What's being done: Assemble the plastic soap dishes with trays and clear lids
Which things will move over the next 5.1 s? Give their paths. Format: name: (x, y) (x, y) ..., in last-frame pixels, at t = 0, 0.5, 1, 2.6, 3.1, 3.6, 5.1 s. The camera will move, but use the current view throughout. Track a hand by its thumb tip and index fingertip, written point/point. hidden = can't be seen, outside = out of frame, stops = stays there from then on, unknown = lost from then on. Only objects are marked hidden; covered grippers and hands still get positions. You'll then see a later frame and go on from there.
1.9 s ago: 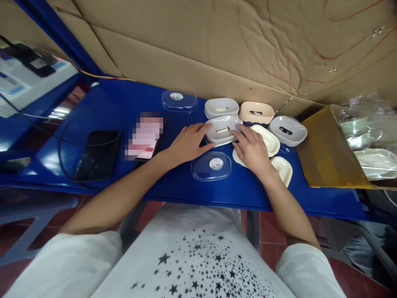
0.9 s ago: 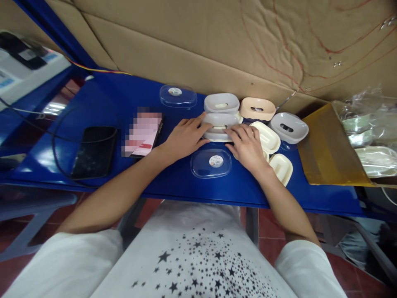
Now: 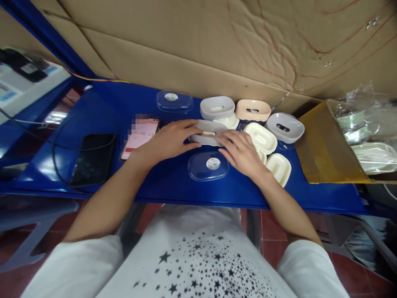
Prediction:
left hand: (199, 144)/(203, 133) (197, 143)/(203, 136) (199, 141)/(204, 139) (197, 142)/(205, 140) (195, 142)/(205, 141) (196, 140)/(206, 138) (200, 144)/(205, 143)
right hand: (219, 150)/(214, 139) (206, 183)/(198, 161) (208, 180)/(200, 160) unknown

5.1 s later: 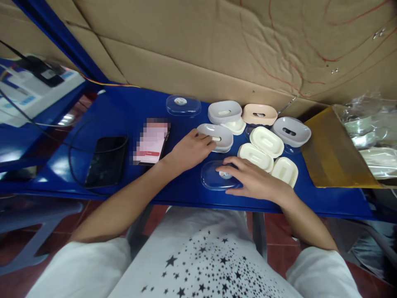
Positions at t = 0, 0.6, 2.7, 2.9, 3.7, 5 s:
gray soap dish: (215, 137) (218, 152) (197, 135) stops
peach soap dish: (259, 115) (259, 115) (259, 115) (259, 115) (259, 115) (231, 159)
clear lid with sticker: (220, 175) (220, 148) (198, 131) stops
cream tray: (255, 157) (255, 157) (255, 157) (248, 156) (238, 160) (220, 173)
cream tray: (267, 142) (267, 142) (267, 142) (267, 142) (262, 138) (255, 148)
left hand: (208, 147)/(212, 146) (212, 164)/(219, 127) (191, 121)/(190, 101) unknown
right hand: (228, 190)/(217, 171) (229, 163)/(225, 144) (227, 162)/(220, 153) (248, 148)/(238, 143) (261, 149)/(259, 137) (243, 174)/(225, 164)

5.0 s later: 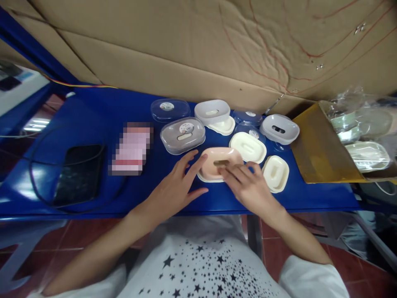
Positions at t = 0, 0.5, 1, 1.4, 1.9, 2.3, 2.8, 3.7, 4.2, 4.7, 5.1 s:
peach soap dish: (220, 163) (217, 175) (212, 180) (211, 181) (209, 181) (205, 182) (207, 183) (207, 184) (204, 181) (204, 179) (204, 178)
clear lid with sticker: (170, 109) (170, 109) (170, 109) (170, 109) (170, 109) (170, 109) (170, 109) (169, 109) (202, 109) (219, 178) (233, 173)
clear lid with sticker: (247, 118) (247, 118) (247, 118) (246, 118) (232, 145) (205, 180) (207, 181) (206, 181) (204, 179) (205, 176) (205, 176)
left hand: (205, 183)/(209, 156) (205, 189)/(209, 173) (201, 194)/(203, 177) (199, 195)/(205, 178) (201, 197)/(201, 158) (202, 197)/(202, 158) (202, 197)/(206, 163) (202, 198)/(210, 175) (198, 196)/(206, 174) (202, 195)/(205, 170) (203, 194)/(205, 169)
right hand: (234, 177)/(215, 168) (244, 182)/(238, 169) (262, 143)/(254, 139) (248, 129)/(243, 109) (233, 160)/(230, 126) (205, 201)/(202, 168) (209, 203)/(206, 167) (176, 122)/(162, 103) (202, 134)/(200, 98) (225, 200)/(230, 172) (229, 189)/(235, 165)

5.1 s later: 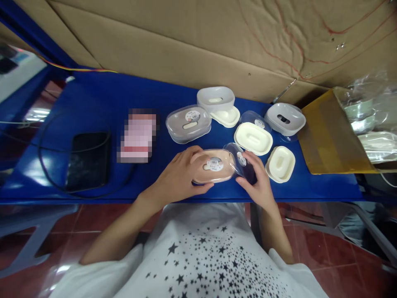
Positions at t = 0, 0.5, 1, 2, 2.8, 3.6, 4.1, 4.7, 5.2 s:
peach soap dish: (212, 166) (211, 180) (211, 188) (211, 188) (212, 188) (212, 188) (205, 173) (199, 137) (191, 137)
clear lid with sticker: (239, 162) (237, 160) (233, 158) (233, 158) hidden (232, 158) (240, 160) (237, 165) (239, 165)
clear lid with sticker: (213, 164) (213, 177) (213, 186) (213, 186) (213, 186) (213, 186) (206, 170) (199, 134) (192, 133)
cream tray: (253, 138) (253, 138) (253, 138) (253, 138) (253, 138) (253, 138) (253, 138) (254, 138) (247, 145)
left hand: (209, 182)/(211, 158) (204, 197)/(210, 173) (202, 207)/(211, 180) (202, 208)/(211, 180) (203, 208)/(210, 180) (203, 207)/(210, 179) (200, 190)/(204, 164) (201, 150)/(213, 139) (232, 175)/(232, 171)

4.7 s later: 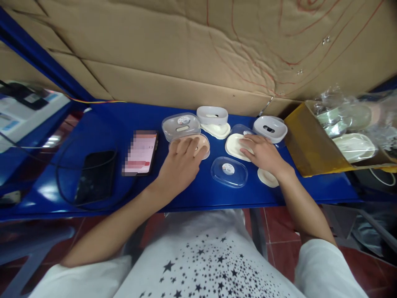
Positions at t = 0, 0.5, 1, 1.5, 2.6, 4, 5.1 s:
gray soap dish: (212, 115) (212, 116) (213, 123) (213, 121) (216, 143) (224, 146) (237, 134)
peach soap dish: (193, 148) (184, 147) stops
clear lid with sticker: (229, 171) (232, 172) (232, 171) (232, 171) (223, 179) (223, 179) (217, 153)
clear lid with sticker: (242, 131) (242, 131) (242, 131) (242, 131) (242, 132) (229, 142) (238, 131)
cream tray: (241, 147) (233, 152) (233, 152) (233, 152) (233, 152) (233, 152) (225, 167)
left hand: (196, 160)/(207, 150) (227, 182)/(227, 178) (228, 182)/(229, 177) (227, 181)/(228, 177) (220, 146)/(223, 137) (219, 153)/(236, 140) (210, 169)/(223, 150)
right hand: (241, 148)/(239, 140) (222, 123)/(217, 118) (217, 133)/(216, 129) (216, 133)/(214, 127) (242, 142)/(244, 128) (230, 165)/(231, 140) (240, 164)/(228, 160)

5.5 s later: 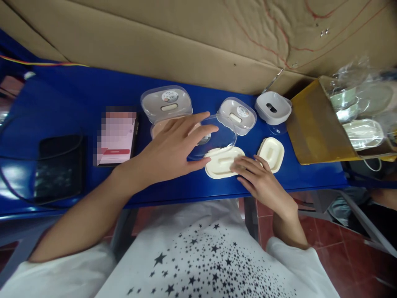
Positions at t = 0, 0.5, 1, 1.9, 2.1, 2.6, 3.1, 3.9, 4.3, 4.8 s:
gray soap dish: (274, 107) (274, 107) (278, 104) (227, 167) (228, 166) (225, 166) (216, 157) (205, 127) stops
gray soap dish: hidden hidden (277, 109) (277, 109) (277, 109) (277, 109) (277, 109) (277, 107) (280, 171) (236, 177)
clear lid with sticker: (211, 137) (214, 144) (197, 118) (231, 159) (227, 163) (224, 164) (215, 154) (205, 122) stops
cream tray: (225, 162) (228, 169) (228, 169) hidden hidden hidden hidden hidden hidden hidden
cream tray: (270, 155) (270, 157) (270, 157) (270, 157) (270, 157) (270, 157) (270, 157) (255, 155) (232, 175) hidden
left hand: (205, 155)/(217, 130) (215, 159)/(223, 141) (206, 138)/(204, 110) (231, 174)/(237, 157) (229, 177)/(236, 162) (225, 182)/(233, 164) (209, 168)/(219, 154) (236, 179)/(248, 171) (221, 189)/(228, 191) (217, 187)/(226, 187)
right hand: (235, 178)/(226, 168) (268, 174)/(270, 157) (274, 119)/(274, 110) (242, 179)/(232, 174) (251, 175)/(244, 164) (237, 179)/(236, 161) (238, 170)/(238, 151) (271, 121)/(271, 115) (293, 153)/(285, 145) (224, 158)/(217, 152)

